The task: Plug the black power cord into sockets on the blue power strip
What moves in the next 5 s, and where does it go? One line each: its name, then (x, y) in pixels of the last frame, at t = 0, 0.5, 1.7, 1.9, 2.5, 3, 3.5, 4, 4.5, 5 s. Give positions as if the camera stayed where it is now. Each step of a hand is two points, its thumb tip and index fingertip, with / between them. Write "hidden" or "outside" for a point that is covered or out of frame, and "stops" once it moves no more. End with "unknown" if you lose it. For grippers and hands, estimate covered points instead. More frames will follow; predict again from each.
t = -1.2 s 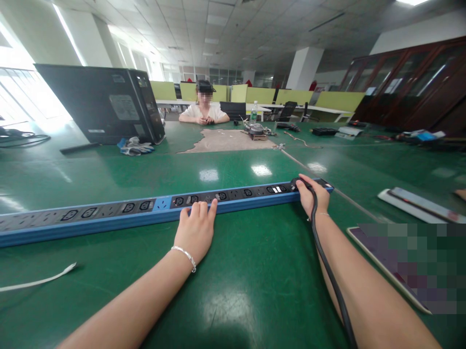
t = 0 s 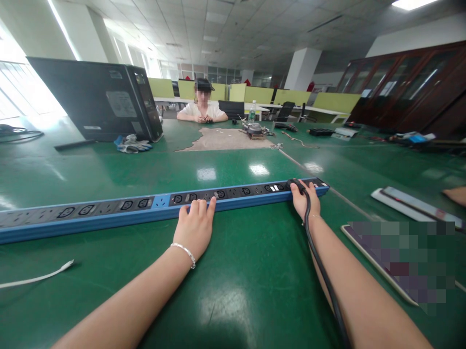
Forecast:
black power cord with plug: (314, 252) (310, 248) (295, 247) (289, 247) (280, 248) (275, 251) (270, 252) (273, 250) (277, 248) (231, 250)
right hand: (293, 185)/(294, 181) (292, 186)/(294, 182) (272, 181)/(269, 175) (265, 183)/(262, 178) (261, 186)/(260, 180) (259, 189)/(257, 182) (260, 191)/(259, 181) (259, 188)/(258, 183) (256, 185)/(258, 177) (210, 188)/(210, 185)

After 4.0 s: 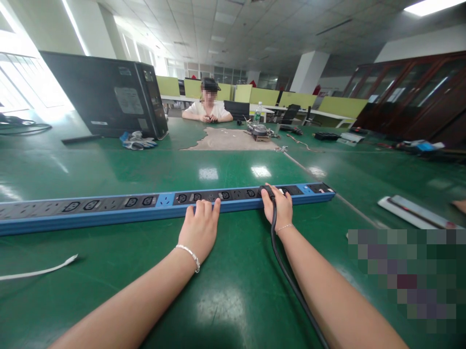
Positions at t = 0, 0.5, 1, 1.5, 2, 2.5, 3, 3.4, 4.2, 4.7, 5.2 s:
black power cord with plug: (277, 254) (281, 253) (235, 252) (224, 253) (219, 256) (219, 256) (215, 256) (213, 255) (213, 257) (211, 252) (211, 252)
left hand: (213, 218)/(219, 199) (212, 220)/(218, 202) (213, 223)/(214, 206) (212, 225)/(214, 204) (211, 227)/(214, 205) (211, 231)/(213, 208) (209, 206)/(218, 189) (207, 199)/(218, 190) stops
right hand: (264, 191)/(264, 185) (262, 188)/(264, 179) (215, 189)/(215, 185) (207, 190)/(209, 185) (207, 195)/(210, 187) (211, 202)/(211, 186) (214, 207)/(216, 189) (222, 204)/(219, 189) stops

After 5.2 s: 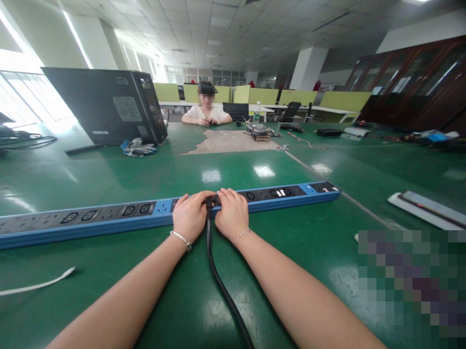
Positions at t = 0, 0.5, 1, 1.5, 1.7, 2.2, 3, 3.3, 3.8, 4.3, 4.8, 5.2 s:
black power cord with plug: (210, 260) (190, 253) (134, 270) (139, 270) (138, 271) (145, 273) (146, 275) (146, 274) (132, 267) (62, 288) (68, 290) (74, 291)
left hand: (206, 202)/(214, 195) (196, 182)/(192, 170) (161, 204)/(159, 195) (162, 205)/(161, 197) (163, 208)/(163, 200) (164, 209)/(165, 202) (166, 211)/(166, 203) (164, 211)/(165, 202) (132, 193)/(125, 184) (104, 210)/(104, 199) (110, 217)/(110, 204) (110, 218)/(109, 207)

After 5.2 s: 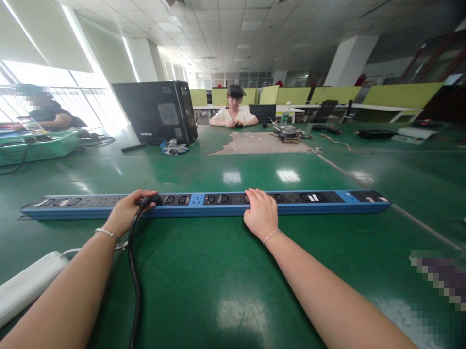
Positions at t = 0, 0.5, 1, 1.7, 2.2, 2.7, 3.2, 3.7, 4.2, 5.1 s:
black power cord with plug: (131, 258) (132, 262) (132, 262) (132, 262) (131, 261) (132, 262) (131, 261) (124, 258) (189, 260) (181, 263)
left hand: (157, 204)/(155, 195) (156, 204)/(154, 195) (157, 203)/(155, 194) (158, 204)/(155, 195) (158, 203)/(155, 194) (157, 202)/(155, 194) (157, 202)/(154, 193) (154, 196)/(146, 187) (196, 197)/(196, 187) (196, 200)/(198, 191)

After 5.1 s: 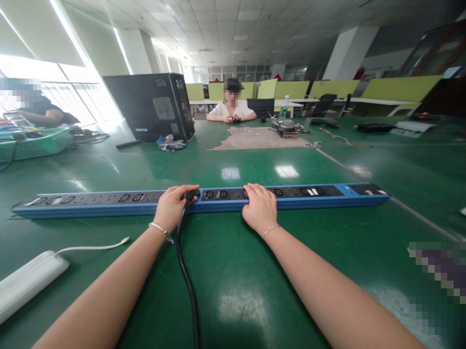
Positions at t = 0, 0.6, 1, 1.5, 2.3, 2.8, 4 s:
black power cord with plug: (181, 260) (182, 260) (180, 258) (180, 256) (180, 257) (172, 250) (216, 252)
left hand: (195, 197)/(196, 187) (193, 198)/(197, 188) (192, 198)/(197, 191) (193, 197)/(196, 190) (192, 198)/(194, 190) (189, 191)/(185, 180) (235, 193)/(237, 182)

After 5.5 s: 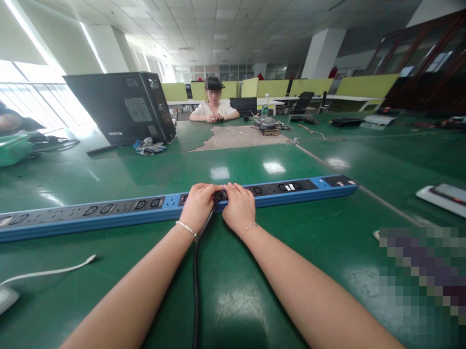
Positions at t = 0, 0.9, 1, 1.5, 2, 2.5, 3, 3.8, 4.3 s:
black power cord with plug: (195, 260) (197, 260) (197, 262) (199, 264) (200, 262) (203, 257) (297, 250) (294, 252) (285, 256)
left hand: (211, 196)/(222, 188) (209, 205)/(206, 192) (210, 204)/(205, 192) (210, 205)/(205, 192) (209, 206)/(206, 192) (211, 206)/(206, 191) stops
right hand: (229, 200)/(224, 187) (212, 201)/(206, 191) (213, 201)/(207, 191) (213, 201)/(207, 191) (218, 196)/(214, 186) (220, 191)/(214, 181) (290, 171)/(285, 165) (275, 181)/(269, 176) (274, 188)/(268, 180)

